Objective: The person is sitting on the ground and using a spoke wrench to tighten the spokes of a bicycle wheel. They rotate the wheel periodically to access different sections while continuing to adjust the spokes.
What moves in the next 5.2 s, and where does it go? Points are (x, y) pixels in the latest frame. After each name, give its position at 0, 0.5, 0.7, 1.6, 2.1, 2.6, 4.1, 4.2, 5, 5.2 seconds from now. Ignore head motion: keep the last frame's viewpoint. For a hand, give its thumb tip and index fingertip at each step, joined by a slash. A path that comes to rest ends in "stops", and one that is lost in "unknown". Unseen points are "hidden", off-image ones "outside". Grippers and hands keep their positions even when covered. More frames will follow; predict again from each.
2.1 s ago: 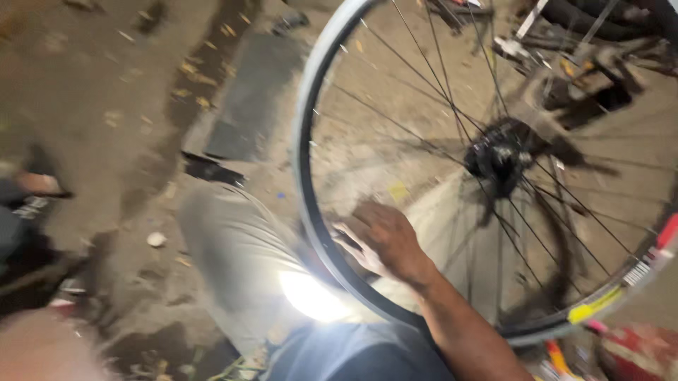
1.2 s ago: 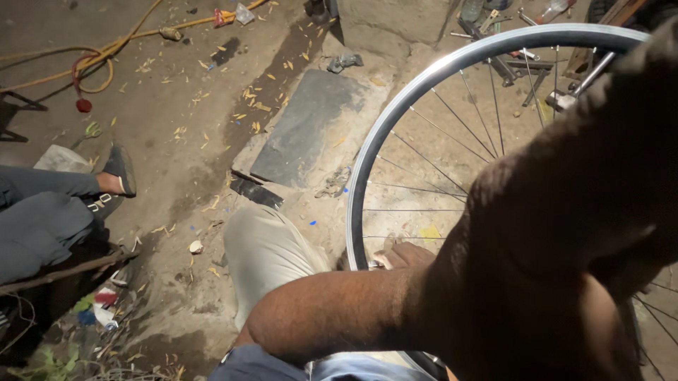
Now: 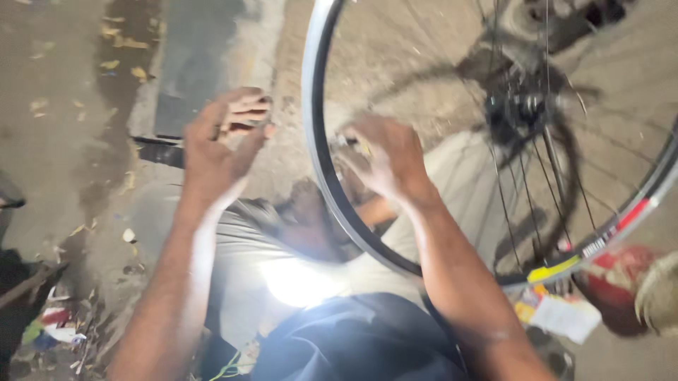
bicycle wheel with black and silver rim: (516, 108) (506, 102) (449, 118) (402, 123) (402, 126) (410, 125) (418, 126) (419, 124) (416, 124) (423, 125)
small round metal spoke wrench: (343, 140) (331, 140) (325, 180) (309, 203) (315, 207) (310, 206) (298, 144) (305, 147) (298, 134) (316, 173)
left hand: (271, 135)/(264, 102) (275, 137)/(286, 123) (278, 101)/(293, 97) (288, 98)/(286, 86) (292, 100)/(289, 107) (296, 101)/(293, 111) (303, 109)/(303, 96) (302, 108)/(299, 92) (287, 103)/(304, 96) (294, 103)/(308, 98)
right hand: (338, 153)/(346, 140) (321, 150)/(333, 137) (320, 186)/(326, 170) (315, 209)/(316, 198) (321, 218)/(326, 204) (318, 214)/(318, 202) (309, 157)/(310, 145) (308, 159)/(314, 147) (298, 146)/(298, 137) (315, 181)/(312, 164)

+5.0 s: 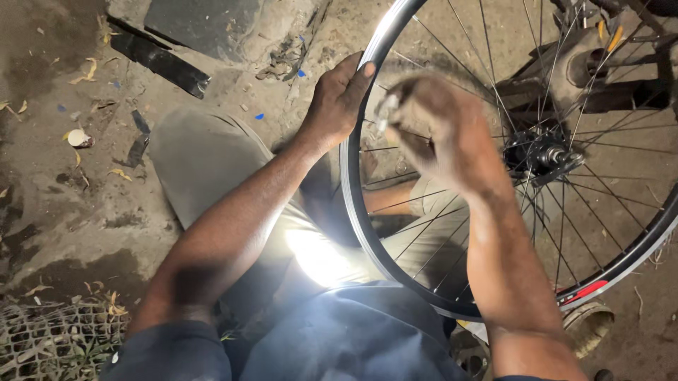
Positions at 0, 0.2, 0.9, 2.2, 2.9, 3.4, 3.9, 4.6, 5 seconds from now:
small round metal spoke wrench: (387, 110) (383, 156) (376, 152) (374, 159) (375, 185) (380, 156) stops
left hand: (371, 66)/(379, 62) (374, 68)/(378, 66) (378, 72)/(378, 68) (375, 87)/(372, 88) (373, 83)/(368, 87) (390, 97)/(378, 80) (386, 105)/(377, 107) (389, 124)/(384, 122) (392, 123)/(386, 122)
right hand: (379, 123)/(387, 114) (378, 163)/(385, 146) (373, 164)/(380, 158) (372, 172)/(382, 165) (370, 192)/(378, 185) (380, 162)/(395, 152) (382, 155)/(394, 152) (381, 163)/(386, 152) (388, 161)/(390, 150)

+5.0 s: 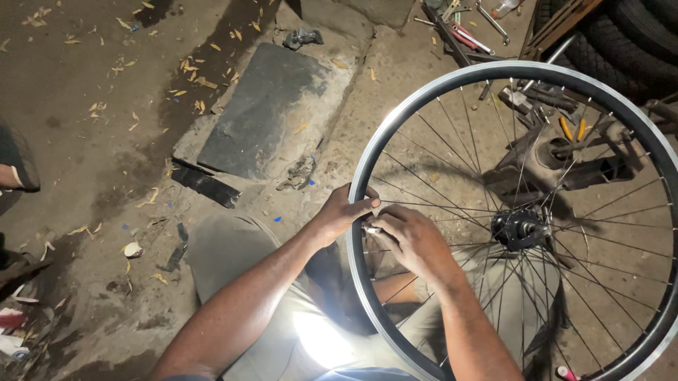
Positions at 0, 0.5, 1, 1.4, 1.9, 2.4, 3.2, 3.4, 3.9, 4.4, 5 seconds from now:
bicycle wheel with black and silver rim: (518, 229) (516, 218) (517, 213) (510, 213) (514, 215) (513, 222) (521, 222) (517, 218) (518, 221) (515, 214) (508, 214)
small round metal spoke wrench: (370, 225) (405, 207) (405, 220) (370, 220) (373, 223) (366, 230) (377, 225) (370, 223) (370, 225) (387, 242) (371, 240)
left hand: (379, 203)/(376, 203) (379, 197)/(376, 186) (381, 180)/(374, 170) (379, 181)/(374, 167) (379, 182)/(374, 168) (377, 188)/(378, 173) (378, 192)/(363, 159) (377, 195)/(369, 186) (375, 205)/(376, 192) (379, 187)/(368, 187) (383, 186)/(369, 186)
right hand: (377, 234)/(377, 224) (409, 218)/(420, 206) (410, 229)/(412, 221) (370, 219)/(370, 211) (370, 229)/(375, 214) (366, 240)/(371, 228) (368, 238)/(374, 228) (369, 236)/(375, 228) (367, 238)/(371, 231) (392, 250)/(392, 234) (375, 242)/(378, 238)

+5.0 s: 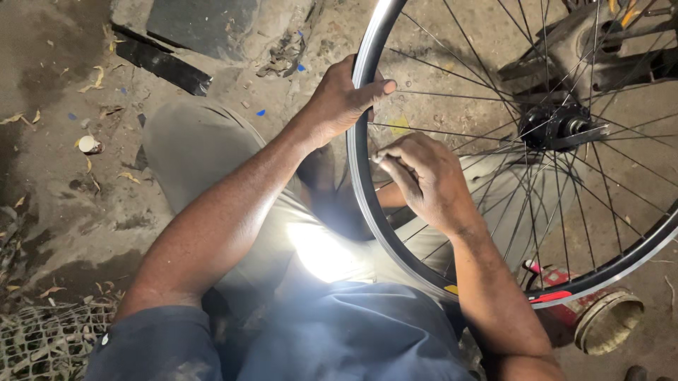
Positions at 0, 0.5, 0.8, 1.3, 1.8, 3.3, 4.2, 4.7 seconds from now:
left hand: (397, 86)/(376, 86) (396, 87)/(374, 89) (394, 88)/(373, 89) (390, 87)/(372, 86) (388, 89)/(371, 87) (380, 64)/(367, 19) (375, 67)/(366, 32) (369, 65)/(360, 28)
right hand: (383, 160)/(387, 155) (376, 166)/(382, 157) (383, 167)/(383, 144) (374, 176)/(385, 164) (375, 169)/(377, 132) (374, 162)/(370, 143) (370, 172)/(378, 160) (369, 167)/(371, 146)

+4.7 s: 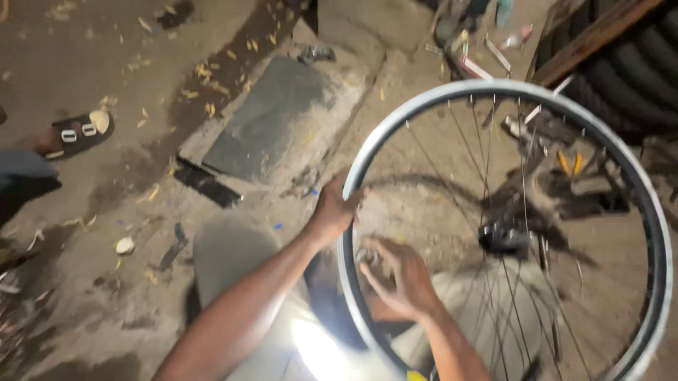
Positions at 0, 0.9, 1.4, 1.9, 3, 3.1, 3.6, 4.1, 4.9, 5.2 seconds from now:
small round metal spoke wrench: (368, 256) (393, 252) (363, 258) (363, 262) (365, 264) (361, 263) (363, 261) (400, 233) (364, 250) (366, 255)
left hand: (369, 188)/(364, 165) (375, 179)/(366, 180) (375, 182)/(365, 181) (371, 181)/(361, 181) (371, 182)/(360, 181) (371, 182)/(360, 181) (372, 182)/(364, 177) (377, 183)/(371, 166) (376, 181)/(369, 156) (376, 183)/(368, 160)
right hand: (365, 264)/(368, 247) (389, 264)/(391, 245) (365, 262)/(365, 255) (366, 266)/(366, 259) (371, 267)/(371, 251) (367, 267)/(368, 252) (361, 276)/(366, 268) (396, 227)/(401, 217) (366, 254)/(367, 247) (369, 254)/(364, 248)

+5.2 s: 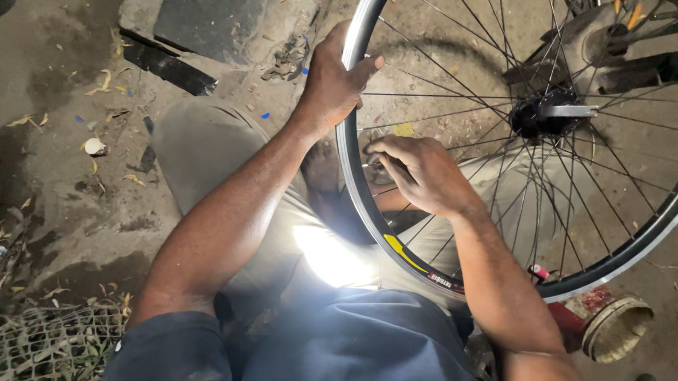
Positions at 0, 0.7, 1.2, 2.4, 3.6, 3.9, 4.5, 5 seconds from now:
bicycle wheel with black and silver rim: (543, 113) (545, 112) (548, 114) (548, 114) (543, 101) (552, 101) (543, 105) (546, 104)
small round metal spoke wrench: (374, 160) (372, 167) (379, 164) (380, 153) (371, 146) (372, 143) (365, 144) (378, 141)
left hand: (381, 59)/(368, 23) (379, 61)/(368, 27) (380, 63)/(368, 30) (378, 62)/(368, 31) (366, 58)/(357, 28) (370, 56)/(361, 15) (368, 54)/(362, 22) (363, 49)/(362, 30)
right hand: (377, 158)/(370, 152) (371, 173)/(385, 165) (381, 181)/(387, 159) (386, 168)/(398, 160) (375, 162)/(380, 148) (374, 158)/(380, 153) (371, 151)/(374, 143) (387, 152)/(389, 142)

